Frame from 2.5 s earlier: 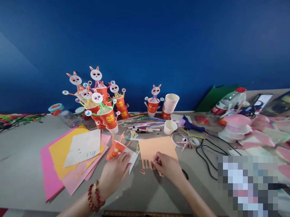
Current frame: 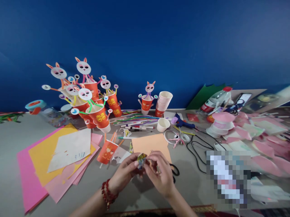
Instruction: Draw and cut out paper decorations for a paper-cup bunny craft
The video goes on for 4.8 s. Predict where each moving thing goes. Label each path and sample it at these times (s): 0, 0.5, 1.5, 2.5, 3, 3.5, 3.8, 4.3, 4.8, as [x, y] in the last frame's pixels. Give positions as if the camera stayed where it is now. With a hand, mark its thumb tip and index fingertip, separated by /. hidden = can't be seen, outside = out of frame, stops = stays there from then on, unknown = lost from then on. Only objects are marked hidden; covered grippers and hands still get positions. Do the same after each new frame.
round paper bunny face: [141, 160] [143, 163] [138, 156] [141, 168] [139, 163] [137, 142] [136, 139] [134, 135] [141, 142]
white and purple glue stick: [174, 121] [174, 121] [174, 121] [165, 154] [153, 156] [139, 160] [152, 163] [159, 160] [167, 155]
purple glue stick cap: [175, 120] [175, 120] [174, 119] [170, 158] [149, 148] [135, 156] hidden hidden hidden
left hand: [139, 161]/[144, 156] [143, 171]/[145, 154] [140, 156]/[144, 158] [132, 168]/[139, 158] [135, 163]/[144, 157] [135, 143]/[139, 137] [131, 132]/[134, 125] [134, 138]/[138, 134] [140, 140]/[137, 152]
right hand: [147, 164]/[145, 161] [152, 160]/[148, 161] [173, 125]/[175, 121] [165, 157]/[164, 149] [154, 153]/[152, 156] [138, 163]/[138, 164] [148, 164]/[148, 162] [159, 159]/[154, 152] [164, 159]/[163, 152]

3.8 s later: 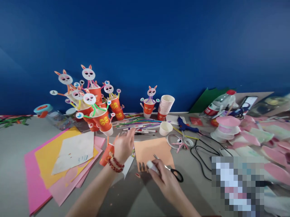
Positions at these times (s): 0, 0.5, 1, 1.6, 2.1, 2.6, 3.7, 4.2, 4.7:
round paper bunny face: [138, 143] [136, 139] [143, 146] [145, 155] [146, 155] hidden hidden hidden [150, 157]
white and purple glue stick: [154, 168] [161, 165] [169, 160] [163, 164] [163, 165] [164, 166] [166, 162] [169, 161] [168, 159]
left hand: [133, 136]/[136, 129] [136, 142]/[139, 138] [141, 144]/[139, 156] [146, 158]/[151, 150] [146, 160]/[152, 149] [148, 162]/[156, 153] stops
right hand: [150, 169]/[150, 167] [161, 164]/[156, 156] [166, 164]/[166, 157] [160, 164]/[161, 159] [158, 164]/[159, 158] [155, 164]/[156, 158] [158, 159]/[158, 158] [159, 157]/[160, 158] [159, 157]/[160, 158]

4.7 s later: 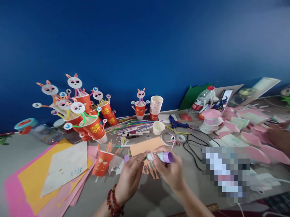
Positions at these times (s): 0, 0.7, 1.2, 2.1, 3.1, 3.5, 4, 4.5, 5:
white and purple glue stick: [160, 157] [158, 160] [158, 162] [159, 163] [161, 159] stops

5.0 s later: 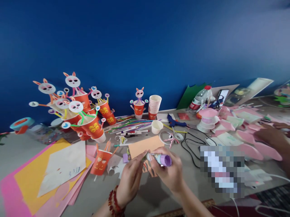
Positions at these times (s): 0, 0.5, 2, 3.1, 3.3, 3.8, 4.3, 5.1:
round paper bunny face: [145, 158] [146, 155] hidden [120, 164] [113, 157] [114, 160] [108, 163] [100, 161]
white and purple glue stick: [159, 159] [166, 159] [154, 157] [154, 156] [159, 156] [144, 153] [127, 153] [118, 161]
purple glue stick cap: [126, 158] [126, 158] [126, 158] [126, 158] [126, 158] [126, 158] [126, 158] [116, 171]
left hand: [142, 166]/[148, 153] [141, 164]/[146, 151] [142, 165]/[147, 152] [115, 165]/[120, 158] [109, 160]/[113, 154] [110, 165]/[110, 155] [104, 168]/[102, 158] [95, 168]/[93, 159]
right hand: [153, 156]/[154, 157] [158, 155]/[159, 158] [148, 155]/[149, 157] [161, 154]/[153, 150] [161, 158]/[155, 151] [140, 159]/[141, 157] [129, 158]/[127, 154] [121, 167]/[120, 164]

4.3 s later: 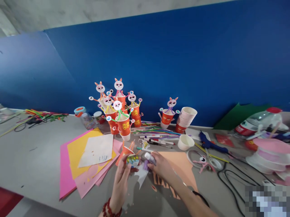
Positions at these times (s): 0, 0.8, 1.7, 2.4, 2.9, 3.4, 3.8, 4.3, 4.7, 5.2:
round paper bunny face: [133, 161] [127, 157] [132, 149] [142, 155] [152, 160] [147, 157] [151, 165] [150, 165] [147, 168] [150, 173]
white and purple glue stick: [150, 159] [141, 163] [151, 187] [150, 181] [160, 187] [212, 162] [207, 140] [201, 140] stops
purple glue stick cap: [146, 165] [137, 172] [137, 175] [144, 178] [154, 184] [215, 158] [207, 139] [202, 139] stops
left hand: [130, 164]/[129, 155] [123, 161]/[121, 152] [133, 151]/[137, 150] [140, 156]/[137, 145] [152, 164]/[147, 150] [145, 161]/[141, 150] [148, 168]/[145, 157] [148, 168]/[146, 158] [145, 170]/[144, 164] [150, 172]/[149, 170]
right hand: [150, 164]/[149, 159] [142, 170]/[141, 167] [151, 188]/[145, 182] [153, 190]/[149, 182] [153, 194]/[150, 183] [202, 162]/[202, 165] [198, 142]/[200, 146] [194, 145]/[197, 146] [194, 161]/[194, 160] [169, 176]/[166, 177]

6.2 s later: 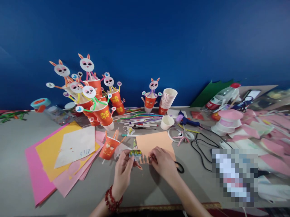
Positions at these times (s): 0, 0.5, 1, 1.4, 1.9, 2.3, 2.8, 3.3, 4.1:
round paper bunny face: [135, 154] [135, 153] [139, 154] [144, 161] [144, 157] [148, 161] stops
small peach paper bunny ear: [150, 158] [145, 158] [143, 156] [148, 155] [155, 154] [151, 151] [149, 154] stops
left hand: [134, 156]/[134, 153] [133, 156]/[133, 153] [132, 155]/[136, 155] [142, 159]/[140, 157] [142, 159]/[141, 156] [145, 159]/[146, 162] [147, 160]/[144, 167] stops
right hand: [155, 158]/[152, 158] [148, 160]/[147, 161] [145, 159]/[142, 155] [148, 165]/[145, 162] [155, 153]/[156, 154] [153, 148]/[153, 151] [150, 150]/[151, 154] [150, 151]/[150, 154] [150, 155]/[148, 151]

